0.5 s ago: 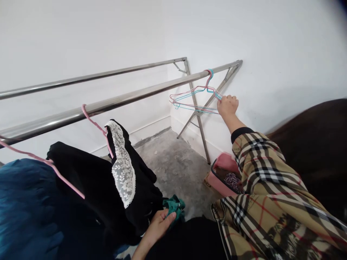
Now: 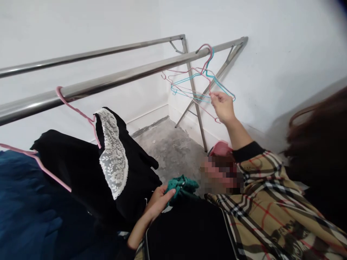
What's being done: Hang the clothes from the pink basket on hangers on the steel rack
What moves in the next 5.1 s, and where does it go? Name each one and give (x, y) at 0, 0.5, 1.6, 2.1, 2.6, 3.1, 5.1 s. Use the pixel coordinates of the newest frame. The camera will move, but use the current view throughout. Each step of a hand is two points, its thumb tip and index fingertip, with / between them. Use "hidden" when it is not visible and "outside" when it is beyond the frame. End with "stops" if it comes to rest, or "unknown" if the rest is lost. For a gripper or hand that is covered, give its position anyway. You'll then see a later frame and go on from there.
green patterned shirt: (183, 188) (175, 190) (192, 191) (195, 189) (195, 188) (182, 180) (185, 176)
pink wire hanger: (192, 88) hidden (193, 168) (195, 168) (209, 170) (211, 189) (187, 169)
left hand: (177, 189)/(176, 196) (174, 187)/(176, 187) (175, 176)/(173, 170) (193, 185)/(192, 177) (188, 175)/(188, 181) (180, 165)/(181, 172) (160, 175)/(161, 171)

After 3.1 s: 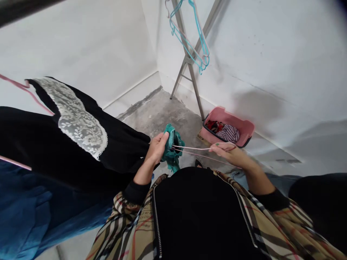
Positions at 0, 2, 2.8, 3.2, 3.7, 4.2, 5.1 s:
green patterned shirt: (173, 147) (176, 143) (184, 144) (193, 145) (196, 152) (209, 149) (198, 147)
pink wire hanger: (203, 152) (179, 136) (171, 133) (190, 137) (202, 137) (213, 144) (186, 133)
left hand: (169, 132)/(171, 140) (148, 145)/(149, 141) (153, 144)/(154, 142) (168, 145)/(166, 135) (149, 138)/(151, 137) (173, 148)/(176, 144) (167, 132)/(164, 128)
right hand: (212, 148)/(209, 154) (212, 134)/(212, 134) (228, 132)/(232, 120) (209, 137)/(205, 133) (222, 136)/(219, 133) (229, 131)/(224, 131) (225, 139)/(223, 144)

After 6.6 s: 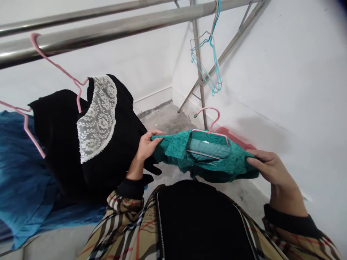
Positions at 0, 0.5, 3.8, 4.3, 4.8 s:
green patterned shirt: (205, 157) (200, 141) (153, 107) stops
pink wire hanger: (209, 139) (206, 98) hidden (126, 62) (126, 62)
striped shirt: hidden hidden (230, 137) (223, 149) (263, 124)
left hand: (162, 137)/(162, 134) (164, 143)/(162, 139) (210, 137)/(211, 136) (203, 168)/(202, 158) (175, 155)/(177, 153)
right hand: (246, 158)/(240, 155) (250, 131)/(246, 123) (224, 155)/(221, 155) unknown

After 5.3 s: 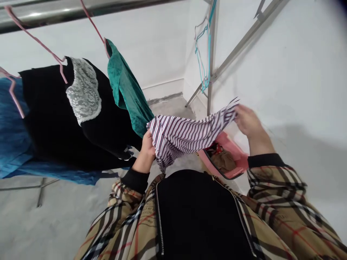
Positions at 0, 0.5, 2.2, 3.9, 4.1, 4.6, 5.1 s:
striped shirt: (187, 135) (178, 129) (186, 127) (209, 138) (209, 136) (207, 139) (203, 154)
left hand: (156, 125)/(162, 122) (171, 104)/(175, 103) (184, 102)/(189, 107) (195, 137)/(194, 133) (191, 135)/(189, 133) (181, 138)/(183, 140) (186, 165)/(188, 163)
right hand: (232, 108)/(230, 111) (186, 148)/(184, 145) (204, 126)/(193, 126) unknown

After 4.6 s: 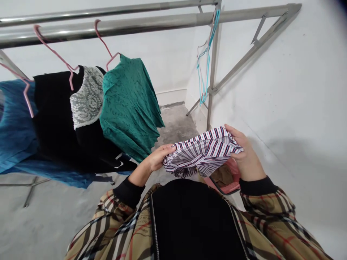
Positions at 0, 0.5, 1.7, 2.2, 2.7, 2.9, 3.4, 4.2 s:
striped shirt: (202, 152) (196, 167) (164, 170) (164, 163) (158, 152) (159, 152) (162, 153) (171, 146)
pale pink wire hanger: (203, 66) (203, 66) (227, 56) (205, 54) (195, 141) (202, 152) (201, 151) (194, 150)
left hand: (177, 148)/(179, 150) (179, 177)/(181, 174) (167, 161)/(169, 163) (164, 147)/(165, 147) (157, 137)/(158, 138) (156, 136)/(158, 138) (159, 138)/(161, 139) (186, 169)/(187, 164)

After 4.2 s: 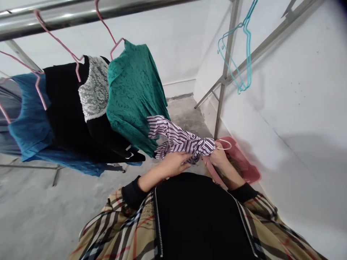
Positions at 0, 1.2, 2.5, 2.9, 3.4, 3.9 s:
striped shirt: (179, 141) (179, 156) (192, 153) (194, 147) (201, 151) (206, 149)
pale pink wire hanger: (203, 147) (190, 147) (190, 138) (204, 129) (203, 138) (209, 114)
left hand: (194, 165)/(195, 160) (160, 145)/(163, 141) (172, 143)/(173, 141) (152, 130)/(148, 121) (173, 137)/(176, 134) (165, 126)/(163, 117)
right hand: (202, 143)/(202, 147) (207, 146)/(208, 146) (208, 145)/(215, 150) (227, 140)/(230, 148) (244, 132)/(233, 134) (256, 141)/(252, 150)

